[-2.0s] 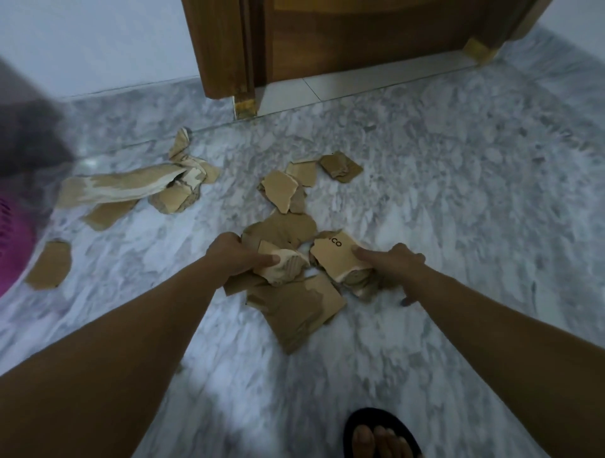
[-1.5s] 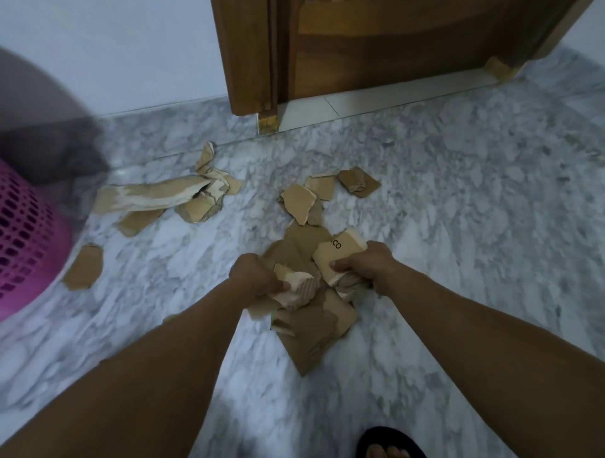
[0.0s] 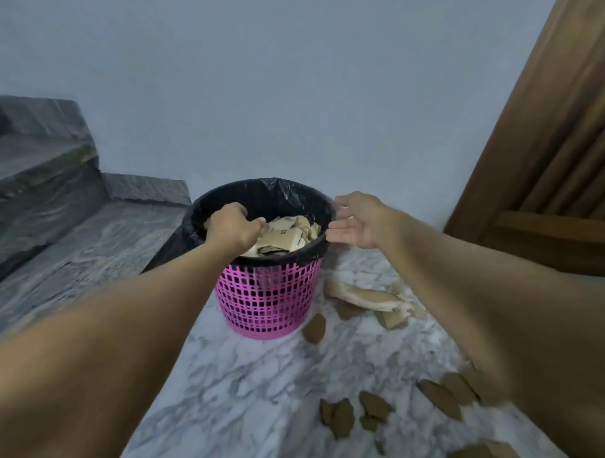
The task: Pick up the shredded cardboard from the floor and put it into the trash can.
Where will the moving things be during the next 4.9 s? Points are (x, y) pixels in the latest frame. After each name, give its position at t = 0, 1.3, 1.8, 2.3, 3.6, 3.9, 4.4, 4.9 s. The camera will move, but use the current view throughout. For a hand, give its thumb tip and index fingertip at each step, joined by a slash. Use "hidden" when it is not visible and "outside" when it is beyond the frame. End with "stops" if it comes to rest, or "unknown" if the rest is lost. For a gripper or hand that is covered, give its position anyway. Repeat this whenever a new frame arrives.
stack of flat brown cardboard pieces: (484, 450) outside (458, 389) (451, 395) (459, 362) (459, 360) (460, 360) (455, 292)
long cardboard strip with scraps: (367, 298) (367, 298) (367, 298) (367, 298) (367, 298) (366, 300) (363, 309) (395, 261)
left hand: (263, 215)/(251, 221) (387, 403)/(379, 390) (399, 412)/(392, 397) (378, 436)/(390, 429) (392, 319)/(390, 322) (400, 307)/(388, 294) (400, 318)/(397, 301) (392, 262)/(414, 248)
right hand: (331, 206)/(330, 218) (464, 456)/(484, 424) (444, 374)/(475, 374) (439, 390)/(461, 378) (455, 366)/(453, 339) (454, 365)/(453, 337) (454, 362)/(451, 343) (458, 299)/(455, 284)

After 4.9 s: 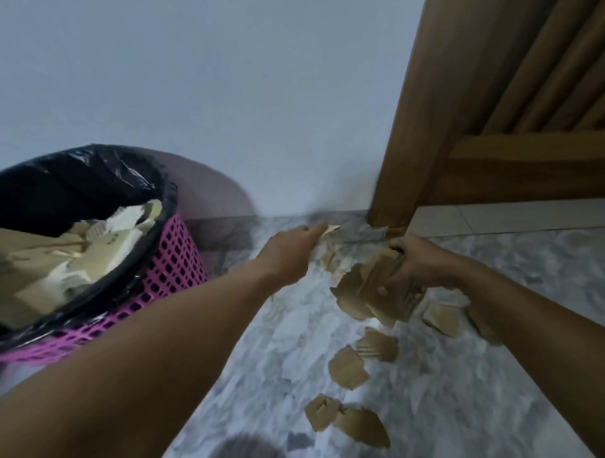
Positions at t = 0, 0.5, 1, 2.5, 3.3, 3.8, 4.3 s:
stack of flat brown cardboard pieces: (378, 288) (175, 94) (74, 224) (108, 247) hidden hidden hidden
long cardboard strip with scraps: (307, 241) (62, 120) (34, 249) hidden hidden hidden hidden
handful of pale twisted cardboard scraps: (331, 260) (331, 260) (331, 260) (331, 260) (331, 260) (349, 288) (340, 303)
handful of small brown cardboard pieces: (463, 321) (463, 321) (463, 321) (463, 321) (463, 321) (449, 315) (401, 329)
left hand: (294, 251)/(327, 222) (6, 56)/outside (63, 287)/(37, 219) (122, 185)/(141, 191) (353, 306)/(339, 259) (362, 296)/(351, 274) (333, 302)/(345, 303)
right hand: (384, 295)/(382, 271) (200, 114)/(213, 81) (55, 195)/(104, 158) (218, 187)/(219, 178) (446, 301)/(466, 290) (429, 311)/(461, 292) (398, 341)/(403, 299)

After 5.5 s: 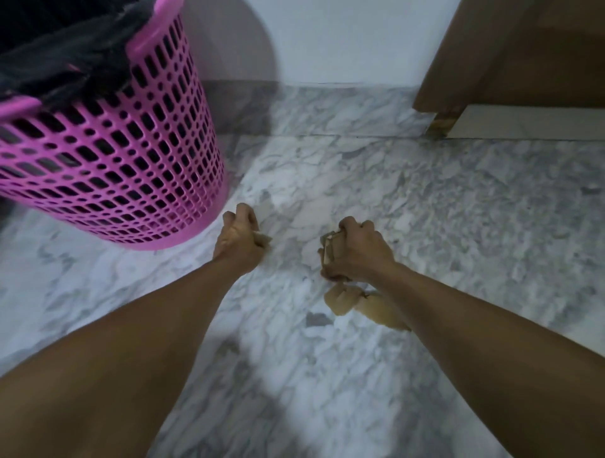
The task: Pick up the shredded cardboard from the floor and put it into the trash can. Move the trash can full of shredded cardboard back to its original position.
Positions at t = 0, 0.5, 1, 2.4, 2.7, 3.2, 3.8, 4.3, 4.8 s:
pink trash can with black liner: (113, 128) (113, 128) (113, 128) (113, 128) (113, 128) (113, 128) (109, 118) (95, 115) outside
handful of pale twisted cardboard scraps: (258, 240) (291, 264) (357, 307) outside outside outside stops
handful of small brown cardboard pieces: (334, 255) (355, 256) (390, 314) outside outside (83, 12) (116, 2) stops
left hand: (255, 243)/(259, 222) (291, 268)/(292, 257) (352, 313)/(346, 285) outside outside (28, 129)/(15, 124) outside outside unknown
right hand: (320, 266)/(342, 231) (340, 262)/(363, 230) (378, 350)/(381, 295) outside outside (86, 22)/(94, 40) outside/(181, 22) outside unknown

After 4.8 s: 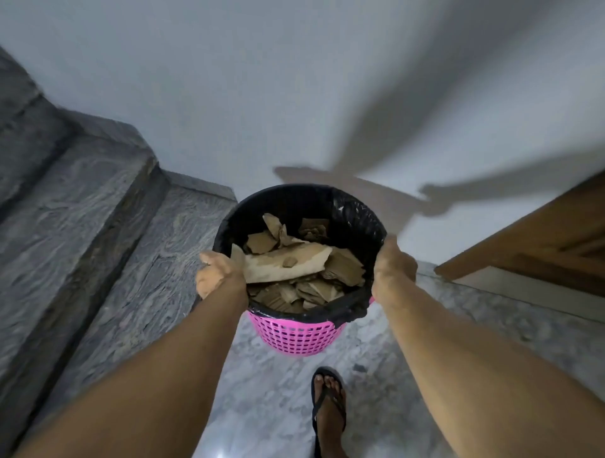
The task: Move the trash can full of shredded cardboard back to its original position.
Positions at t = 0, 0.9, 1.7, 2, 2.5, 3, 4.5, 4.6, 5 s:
pink trash can with black liner: (301, 267) (601, 393) hidden hidden hidden hidden hidden hidden hidden
left hand: (204, 255)/(204, 271) outside/(500, 417) unknown

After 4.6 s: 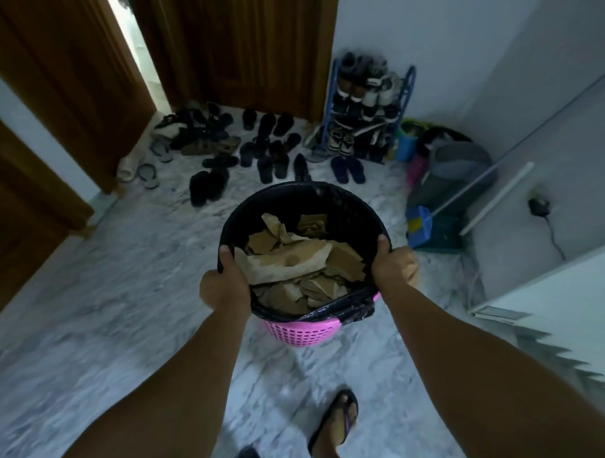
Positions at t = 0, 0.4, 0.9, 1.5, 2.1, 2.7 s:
pink trash can with black liner: (304, 262) (398, 218) (459, 194) (473, 216) (469, 248) (475, 250)
left hand: (219, 246)/(231, 271) (328, 197)/(333, 221) (403, 166)/(400, 189) (432, 192)/(427, 210) (434, 234)/(426, 244) (452, 253)/(449, 251)
right hand: (386, 231)/(396, 254) (474, 200)/(474, 225) (526, 192)/(523, 213) (514, 238)/(514, 243) (502, 266)/(506, 270) (505, 269)/(506, 273)

